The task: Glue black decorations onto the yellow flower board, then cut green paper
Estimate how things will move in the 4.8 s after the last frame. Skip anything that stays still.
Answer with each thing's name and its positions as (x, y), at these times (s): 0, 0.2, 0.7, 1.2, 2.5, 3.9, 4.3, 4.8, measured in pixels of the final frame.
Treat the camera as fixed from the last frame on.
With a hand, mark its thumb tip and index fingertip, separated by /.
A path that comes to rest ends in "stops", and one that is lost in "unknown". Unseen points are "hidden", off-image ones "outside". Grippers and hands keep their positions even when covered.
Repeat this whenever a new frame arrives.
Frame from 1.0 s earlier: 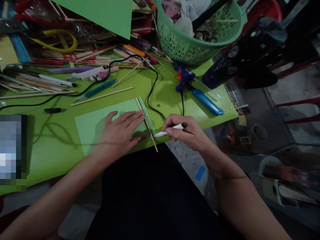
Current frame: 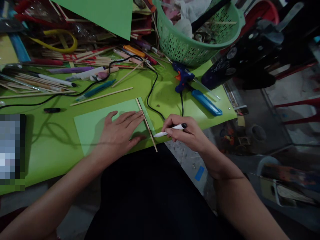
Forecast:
white marker pen: (170, 131) (171, 131) (175, 110) (171, 101) (129, 84) (129, 89) (127, 91) (129, 96)
black marker cap: (52, 110) (52, 110) (52, 110) (52, 110) (101, 93) (109, 100) (112, 102) (114, 107)
wooden stick: (147, 125) (147, 125) (129, 132) stops
green paper sheet with drawn line: (110, 127) (110, 127) (110, 129) (113, 135) stops
left hand: (139, 133)/(145, 118) (141, 133)/(145, 118) (132, 122)/(139, 112) (118, 121)/(122, 112) (88, 89)/(86, 88) (99, 97)/(103, 96) (105, 101)/(107, 99) (104, 102)/(107, 106)
right hand: (165, 130)/(165, 133) (166, 130)/(165, 133) (176, 106)/(172, 107) (173, 97)/(170, 98) (132, 84)/(133, 82) (131, 87)/(130, 87) (128, 91)/(126, 90) (125, 96)/(126, 95)

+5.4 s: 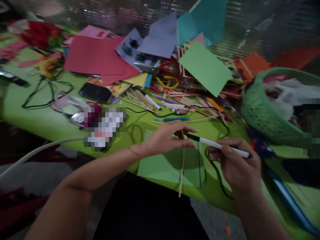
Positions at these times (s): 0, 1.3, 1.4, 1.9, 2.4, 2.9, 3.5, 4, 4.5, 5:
white marker pen: (220, 147) (212, 149) (212, 149) (191, 108) hidden hidden hidden hidden hidden hidden
black marker cap: (193, 137) (186, 141) (184, 142) hidden hidden hidden hidden hidden hidden hidden
left hand: (194, 144)/(194, 135) (185, 138)/(183, 141) (183, 136)/(180, 139) (126, 166)/(117, 179) (103, 193)/(115, 177) (104, 201)/(116, 186) (103, 204)/(116, 186) (106, 200)/(119, 183) (105, 193)/(115, 182) (105, 150)/(87, 132)
right hand: (221, 147)/(219, 144) (212, 149)/(209, 145) (211, 149)/(209, 145) (196, 111)/(189, 108) (146, 133)/(140, 130) (113, 152)/(110, 149) (118, 145)/(115, 145) (118, 130)/(113, 130) (115, 125)/(109, 125) (117, 125)/(109, 125)

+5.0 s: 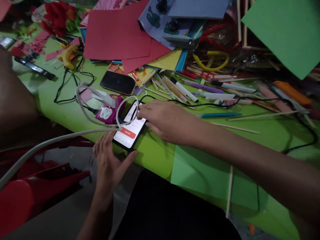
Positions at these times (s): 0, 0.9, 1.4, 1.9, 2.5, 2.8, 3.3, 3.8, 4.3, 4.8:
wooden stick: (231, 180) (231, 180) (231, 180) (231, 180) (237, 170) (214, 163) (229, 127) outside stops
green paper sheet with drawn line: (218, 174) (218, 174) (218, 174) (218, 174) (218, 174) (218, 174) (218, 174) (252, 173) outside (284, 202)
right hand: (149, 122)/(139, 122) (150, 124)/(143, 124) (175, 126)/(164, 126) outside (229, 214)/(230, 202) (250, 206)/(238, 197) (277, 156)/(261, 146) unknown

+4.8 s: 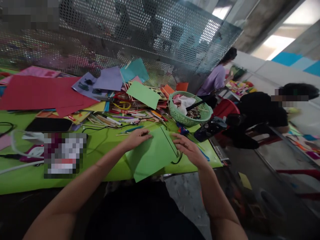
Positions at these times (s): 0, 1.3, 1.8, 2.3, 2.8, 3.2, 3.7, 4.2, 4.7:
green paper sheet with drawn line: (151, 152) (136, 152) (137, 144) (139, 137) stops
scissors with yellow and red handles: (113, 100) (114, 101) (118, 84) (178, 128) (174, 139) stops
left hand: (153, 136)/(147, 140) (139, 136)/(137, 139) (136, 127)/(135, 131) (135, 122)/(133, 126) stops
right hand: (175, 145)/(172, 135) (123, 102)/(117, 96) (127, 94)/(123, 82) (184, 138)/(176, 128) (177, 146)/(171, 143) (175, 146)/(172, 145) (174, 146)/(171, 146) unknown

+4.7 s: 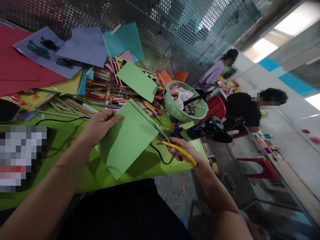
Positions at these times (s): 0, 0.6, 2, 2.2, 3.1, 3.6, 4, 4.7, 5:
green paper sheet with drawn line: (128, 137) (128, 139) (129, 145) (131, 146) (130, 147) stops
left hand: (123, 118)/(122, 119) (125, 118)/(122, 122) (129, 121)/(125, 126) (130, 122)/(126, 127) stops
right hand: (167, 149)/(163, 145) (166, 151)/(165, 147) (163, 149)/(161, 145) (162, 148)/(160, 144) (159, 150)/(161, 145) (164, 153)/(159, 143) (160, 153)/(157, 140) (159, 150)/(159, 142) (158, 150)/(159, 143)

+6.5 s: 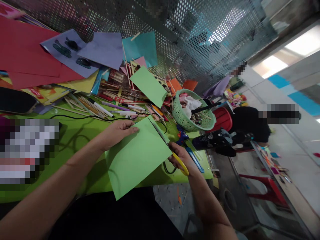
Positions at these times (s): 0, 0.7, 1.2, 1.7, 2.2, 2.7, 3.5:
green paper sheet with drawn line: (138, 156) (139, 156) (137, 157) (136, 155) (135, 157) (136, 162) (137, 166)
scissors with yellow and red handles: (171, 150) (171, 150) (170, 150) (169, 149) (167, 147) stops

